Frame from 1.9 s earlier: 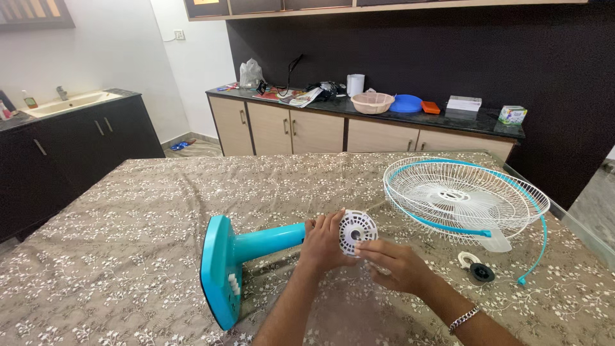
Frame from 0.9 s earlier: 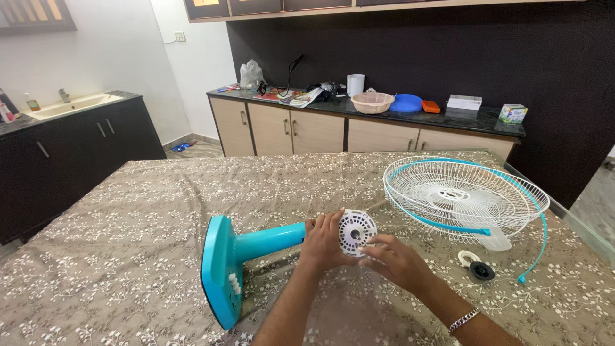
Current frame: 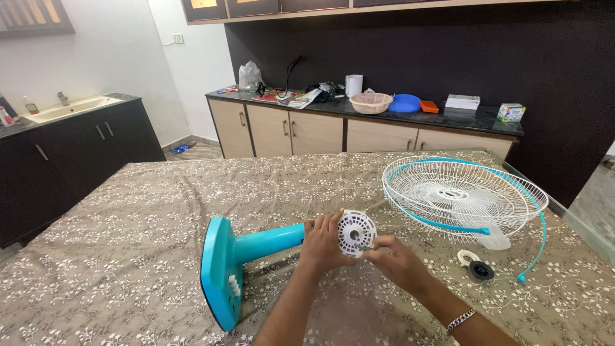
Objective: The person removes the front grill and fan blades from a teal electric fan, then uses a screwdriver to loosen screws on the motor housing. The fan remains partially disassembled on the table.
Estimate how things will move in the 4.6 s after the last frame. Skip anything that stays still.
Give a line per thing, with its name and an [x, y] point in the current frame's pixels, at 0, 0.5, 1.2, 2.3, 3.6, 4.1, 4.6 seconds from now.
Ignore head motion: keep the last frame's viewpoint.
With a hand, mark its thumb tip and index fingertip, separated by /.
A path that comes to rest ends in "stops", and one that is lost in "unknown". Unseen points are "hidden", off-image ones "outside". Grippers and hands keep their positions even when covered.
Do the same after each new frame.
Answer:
green-handled screwdriver: [368, 248] [364, 248] [367, 248] [363, 247] [372, 269] [370, 276] [364, 268]
right hand: [366, 261]/[365, 254] [363, 262]/[360, 250] [366, 262]/[360, 252] [366, 263]/[362, 253] [376, 278]/[369, 276] [373, 268]/[364, 279] [368, 263]/[357, 270]

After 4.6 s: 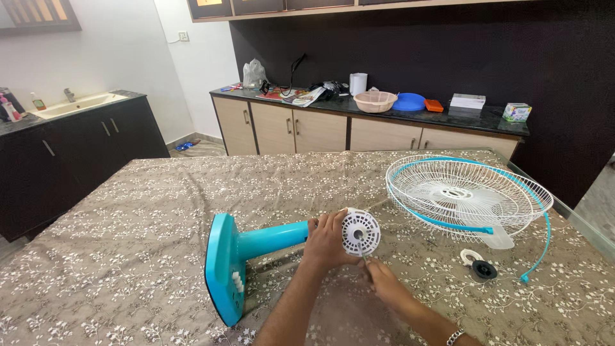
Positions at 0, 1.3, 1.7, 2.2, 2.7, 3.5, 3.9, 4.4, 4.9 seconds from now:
green-handled screwdriver: [366, 266] [373, 254] [347, 293] [377, 290] [394, 280] [421, 244] [405, 233] [393, 246] [389, 247]
right hand: [371, 261]/[359, 268] [361, 258]/[368, 257] [351, 297]/[339, 288] [381, 290]/[370, 285] [397, 290]/[393, 281] [418, 249]/[412, 236] [399, 241]/[397, 234] [386, 251]/[390, 241] [383, 253]/[392, 243]

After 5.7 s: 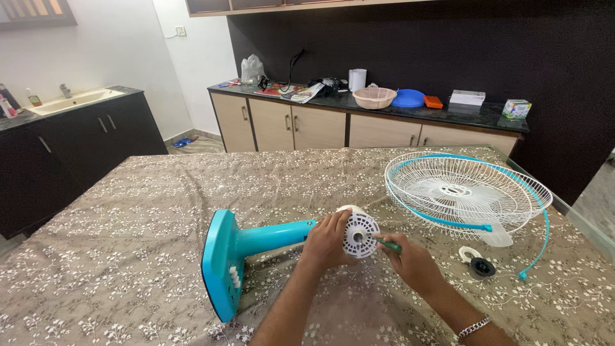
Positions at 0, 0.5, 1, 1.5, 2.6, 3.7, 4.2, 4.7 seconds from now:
green-handled screwdriver: [387, 243] [382, 243] [376, 237] [377, 240] [374, 238] [374, 236] [393, 233] [395, 242]
right hand: [382, 251]/[389, 240] [376, 249]/[380, 240] [374, 248]/[370, 233] [375, 253]/[369, 243] [374, 247]/[369, 238] [374, 246]/[366, 238] [395, 241]/[400, 237] [393, 249]/[390, 245]

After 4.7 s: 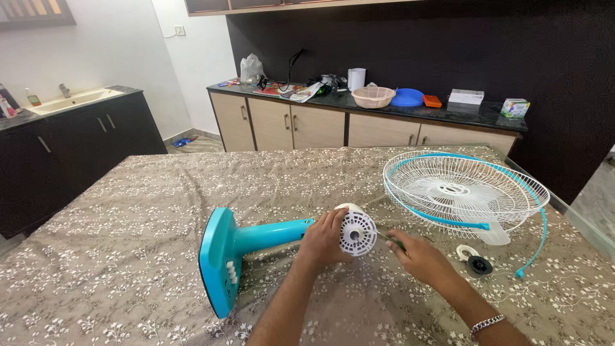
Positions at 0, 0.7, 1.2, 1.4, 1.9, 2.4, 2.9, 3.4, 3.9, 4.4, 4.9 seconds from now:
green-handled screwdriver: [393, 240] [388, 239] [381, 235] [382, 234] [382, 234] [384, 231] [381, 229] [373, 233] [374, 232] [368, 227] [363, 230]
right hand: [392, 246]/[389, 243] [385, 240]/[383, 237] [376, 237]/[386, 247] [376, 236]/[388, 245] [380, 235]/[380, 243] [376, 235]/[375, 224] [377, 234]/[377, 226] [365, 237]/[368, 228] [367, 238]/[370, 227] [359, 242]/[355, 228] [365, 242]/[353, 233]

